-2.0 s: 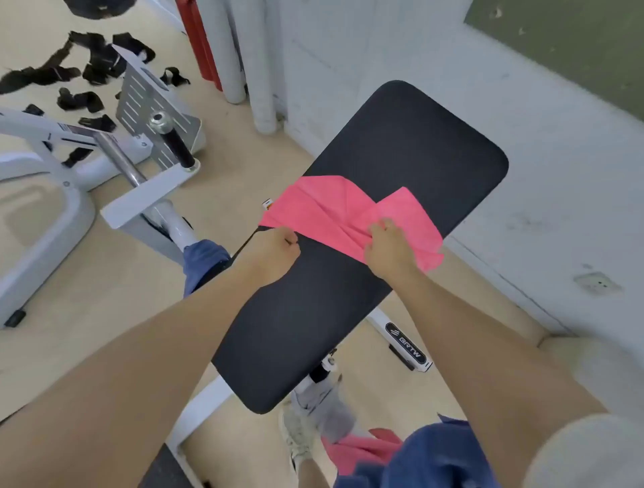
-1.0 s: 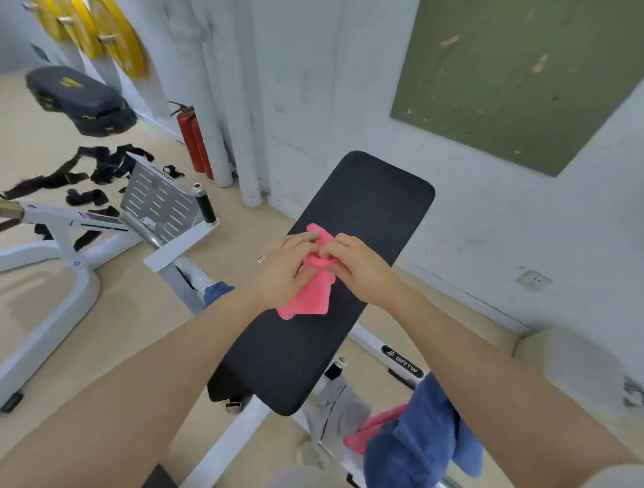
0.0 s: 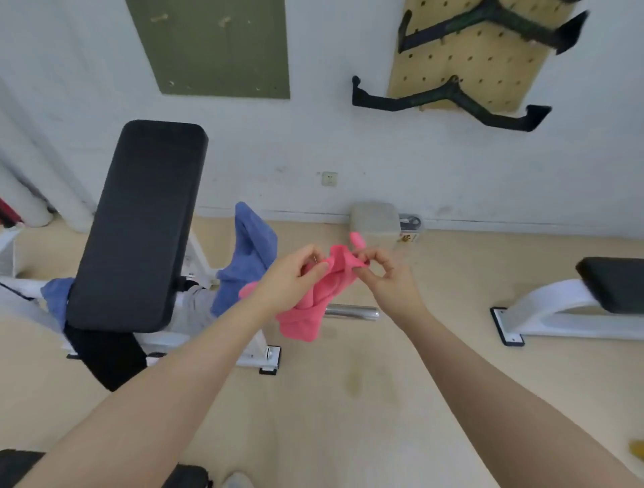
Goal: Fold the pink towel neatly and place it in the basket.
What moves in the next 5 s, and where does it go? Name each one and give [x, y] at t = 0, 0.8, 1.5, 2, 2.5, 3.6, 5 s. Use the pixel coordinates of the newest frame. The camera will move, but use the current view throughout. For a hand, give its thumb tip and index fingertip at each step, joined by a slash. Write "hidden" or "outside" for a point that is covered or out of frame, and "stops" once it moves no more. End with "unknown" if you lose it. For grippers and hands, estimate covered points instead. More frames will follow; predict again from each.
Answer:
pink towel: [320, 288] outside outside outside outside outside outside
left hand: [330, 262]/[322, 268] outside outside outside outside outside outside
right hand: [350, 269]/[356, 268] outside outside outside outside outside outside

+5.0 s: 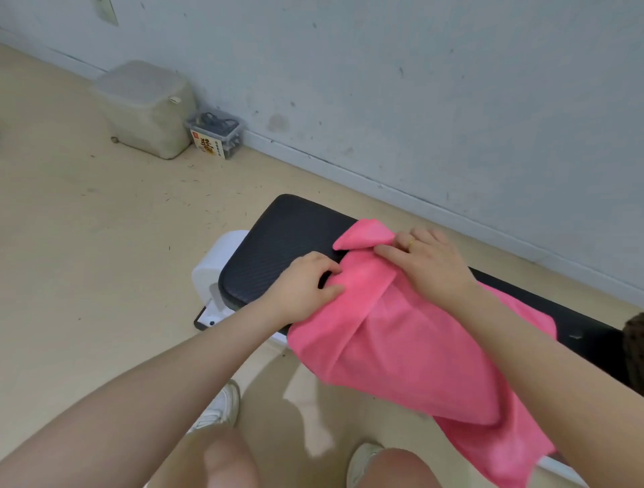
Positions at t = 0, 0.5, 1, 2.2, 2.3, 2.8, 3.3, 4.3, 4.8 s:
pink towel: [413, 347] [434, 348] [448, 333] [375, 336] [372, 329] [364, 328] [377, 328] [365, 309] [417, 307]
left hand: [343, 284]/[343, 268] [376, 286]/[365, 252] [432, 225]/[439, 200] [229, 253]/[217, 242] [237, 258]/[221, 230] [240, 217]/[247, 219] [310, 243]/[312, 233] [437, 295]/[437, 256] [503, 316]/[491, 271]
right hand: [401, 258]/[384, 250] [394, 253]/[386, 222] [441, 200]/[449, 199] [311, 220]/[300, 220] [302, 209]/[289, 212] [279, 297]/[280, 233] [329, 256]/[339, 266] [507, 308]/[518, 303] [623, 289]/[612, 278]

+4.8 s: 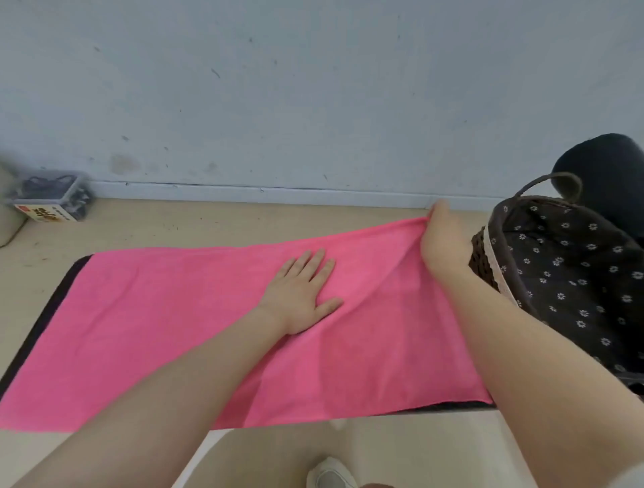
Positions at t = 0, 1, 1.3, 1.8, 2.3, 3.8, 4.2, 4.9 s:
pink towel: [257, 327] [260, 339] [260, 339] [265, 339] [250, 342] [227, 324] [210, 331] [210, 334]
left hand: [342, 299]/[335, 252] [323, 387]/[314, 331] [304, 410]/[311, 338] [317, 451]/[346, 391] [369, 385]/[376, 368] [179, 367]/[176, 378] [56, 379]/[45, 409] [4, 377]/[4, 397]
right hand: [443, 225]/[436, 217] [423, 407]/[449, 350] [513, 437]/[484, 424] [474, 411]/[466, 412] [426, 370]/[417, 339] [232, 208]/[232, 211] [144, 226]/[142, 229] [123, 230]/[128, 232]

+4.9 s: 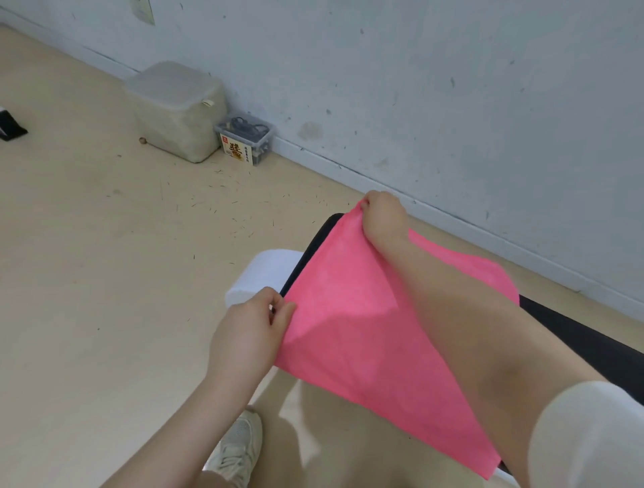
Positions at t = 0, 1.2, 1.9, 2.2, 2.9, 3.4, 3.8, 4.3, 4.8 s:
pink towel: [387, 327] [414, 322] [415, 328] [419, 331] [429, 335] [526, 372] outside outside outside
left hand: [289, 294]/[281, 310] [302, 312]/[314, 328] [291, 307]/[290, 324] [308, 318]/[311, 326] [331, 312]/[336, 320] [469, 321]/[480, 346] [523, 321]/[565, 353] outside/[643, 285] outside
right hand: [369, 202]/[365, 204] [296, 351]/[313, 314] [335, 284]/[337, 282] [319, 313]/[314, 309] [341, 321]/[331, 282] [591, 411]/[568, 378] outside outside outside

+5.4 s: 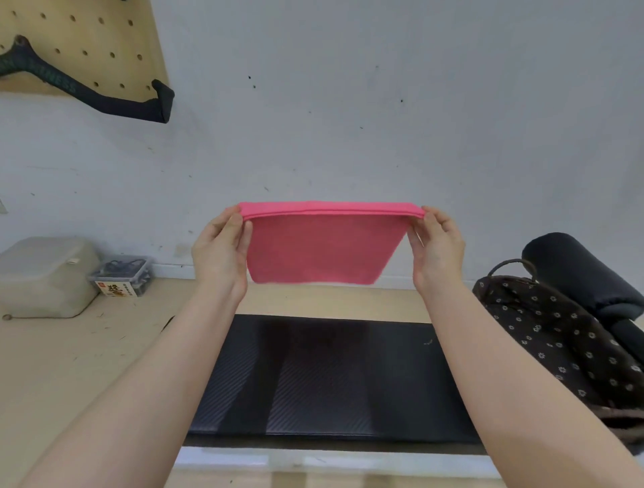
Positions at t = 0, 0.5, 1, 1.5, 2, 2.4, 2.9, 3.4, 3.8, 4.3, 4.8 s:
pink towel: [326, 241] [330, 353] [337, 404] [340, 398] [337, 378] [338, 379] [341, 379] [341, 379] [333, 379] [332, 374] [302, 377]
left hand: [240, 217]/[238, 210] [239, 362]/[245, 355] [241, 446]/[241, 452] [248, 364]/[258, 375] [264, 331]/[264, 350] [271, 332]/[263, 333] [311, 377]/[302, 338] [327, 395]/[294, 337] [360, 409]/[344, 354] [362, 411]/[349, 341] [261, 371]/[275, 349]
right hand: [423, 216]/[423, 210] [419, 363]/[416, 357] [442, 457]/[444, 465] [430, 371]/[425, 371] [411, 343]/[403, 338] [413, 345]/[416, 349] [312, 379]/[316, 348] [402, 367]/[418, 348] [389, 374]/[400, 375] [373, 349]/[369, 333] [279, 370]/[283, 365]

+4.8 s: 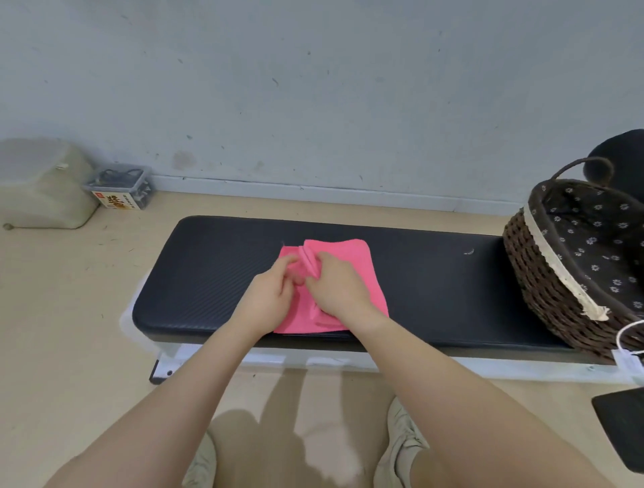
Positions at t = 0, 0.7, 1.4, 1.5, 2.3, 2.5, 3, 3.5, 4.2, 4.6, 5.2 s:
pink towel: [330, 285] [325, 285] [316, 287] [321, 289] [316, 287] [313, 286] [329, 311] [374, 303] [619, 211] [563, 225] [551, 228]
left hand: [288, 275]/[302, 254] [299, 283]/[296, 258] [316, 288]/[308, 256] [322, 310]/[311, 261] [299, 289]/[320, 277] [287, 239]/[280, 227] [314, 288]/[294, 247] [359, 306]/[340, 294] [583, 198]/[607, 190] [545, 238]/[540, 219] [529, 248]/[538, 221]
right hand: [308, 275]/[311, 271] [351, 266]/[371, 256] [335, 286]/[356, 252] [343, 291]/[357, 275] [307, 306]/[304, 253] [293, 310]/[297, 267] [322, 315]/[351, 283] [408, 314]/[406, 299] outside [577, 238]/[579, 217] [572, 249]/[561, 221]

